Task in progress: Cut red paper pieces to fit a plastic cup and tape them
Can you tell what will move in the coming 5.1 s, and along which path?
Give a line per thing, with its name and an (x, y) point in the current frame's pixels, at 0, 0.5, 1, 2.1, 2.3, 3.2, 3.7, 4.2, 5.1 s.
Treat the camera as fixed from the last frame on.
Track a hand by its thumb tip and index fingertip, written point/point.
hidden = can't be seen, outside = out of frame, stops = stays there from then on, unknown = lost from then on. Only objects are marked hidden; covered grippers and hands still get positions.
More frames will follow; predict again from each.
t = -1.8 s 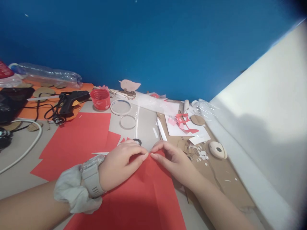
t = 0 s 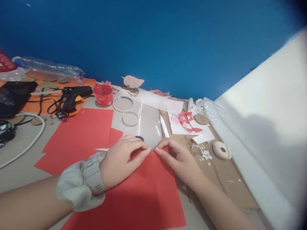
creased red paper sheet: (146, 185) (145, 175) (146, 176) (150, 178) (150, 173) (151, 161) (150, 164) (150, 164) (154, 161)
left hand: (148, 149)/(149, 155) (147, 141)/(142, 150) (148, 141)/(141, 151) (145, 138)/(140, 150) (143, 135)/(138, 131) (141, 130)/(138, 141) unknown
right hand: (158, 148)/(158, 150) (166, 139)/(169, 149) (167, 140)/(169, 150) (170, 137)/(169, 143) (172, 136)/(173, 145) (188, 133)/(190, 150) (187, 134)/(188, 150) (189, 134)/(188, 151) (178, 134)/(178, 146)

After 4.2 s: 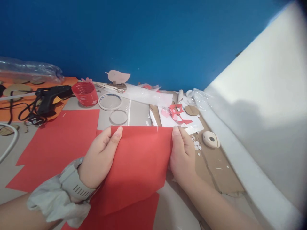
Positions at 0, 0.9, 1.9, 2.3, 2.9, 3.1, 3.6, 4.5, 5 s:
creased red paper sheet: (138, 164) (141, 161) (144, 166) (144, 166) (144, 168) (143, 169) (143, 160) (143, 164) (143, 163)
right hand: (175, 128)/(175, 145) (164, 130)/(166, 142) (171, 129)/(172, 143) (171, 129)/(173, 143) (171, 128)/(171, 141) (172, 128)/(172, 142) (173, 127)/(173, 141) (176, 126)/(180, 143) (175, 125)/(178, 143)

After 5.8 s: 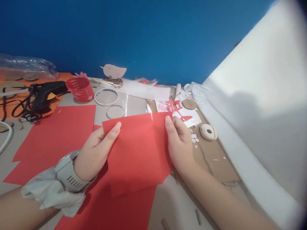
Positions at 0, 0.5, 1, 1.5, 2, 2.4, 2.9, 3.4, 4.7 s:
creased red paper sheet: (139, 151) (137, 151) (136, 146) (139, 143) (138, 144) (138, 143) (140, 144) (140, 141) (137, 129)
left hand: (123, 125)/(124, 144) (122, 125)/(122, 143) (123, 124)/(125, 134) (124, 125)/(122, 139) (122, 123)/(121, 141) (122, 124)/(122, 140) (120, 123)/(121, 138) (120, 122)/(121, 136) (120, 122)/(126, 132)
right hand: (167, 117)/(175, 135) (168, 118)/(174, 135) (165, 119)/(168, 134) (168, 118)/(172, 135) (169, 119)/(173, 136) (168, 118)/(173, 136) (169, 117)/(172, 134) (169, 115)/(169, 130) (166, 117)/(165, 131)

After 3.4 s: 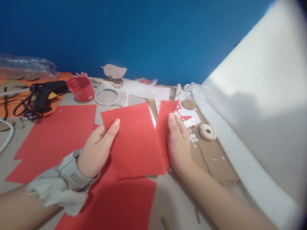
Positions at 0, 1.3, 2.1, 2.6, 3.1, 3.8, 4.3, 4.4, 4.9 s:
creased red paper sheet: (141, 141) (138, 129) (140, 129) (140, 129) (140, 130) (141, 126) (138, 121) stops
left hand: (121, 122)/(122, 136) (121, 122)/(127, 132) (119, 119)/(120, 136) (117, 121)/(126, 134) (120, 122)/(125, 135) (124, 126)/(130, 122) (123, 124)/(124, 136) (123, 124)/(121, 140) (122, 123)/(117, 139)
right hand: (170, 116)/(169, 130) (167, 118)/(166, 131) (168, 118)/(168, 132) (169, 118)/(171, 133) (167, 118)/(164, 129) (161, 120)/(156, 112) (166, 118)/(168, 129) (166, 118)/(169, 129) (169, 118)/(171, 131)

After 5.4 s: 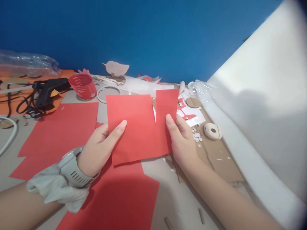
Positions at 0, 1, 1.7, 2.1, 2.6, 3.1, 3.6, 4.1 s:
creased red paper sheet: (142, 127) (143, 129) (143, 130) (143, 129) (140, 121) (141, 122) (142, 121) (139, 113)
left hand: (126, 123)/(131, 123) (125, 120)/(124, 138) (124, 120)/(124, 138) (123, 120)/(122, 138) (123, 123)/(121, 138) (121, 122)/(120, 137) (124, 121)/(129, 133) (125, 125)/(127, 124)
right hand: (169, 116)/(164, 124) (170, 116)/(167, 129) (171, 115)/(170, 131) (171, 115)/(169, 130) (166, 117)/(161, 126) (166, 118)/(161, 127) (168, 117)/(161, 122) (165, 118)/(159, 118)

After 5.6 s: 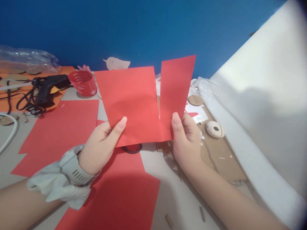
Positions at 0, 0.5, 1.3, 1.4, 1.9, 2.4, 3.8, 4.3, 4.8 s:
creased red paper sheet: (144, 107) (145, 105) (142, 109) (142, 109) (141, 120) (141, 114) (142, 114) (141, 106) (145, 105)
left hand: (127, 119)/(127, 135) (126, 121)/(127, 135) (130, 123)/(136, 128) (130, 123)/(135, 128) (130, 124)/(137, 127) (130, 124)/(127, 145) (129, 122)/(130, 139) (131, 127)/(115, 148) (130, 124)/(117, 147)

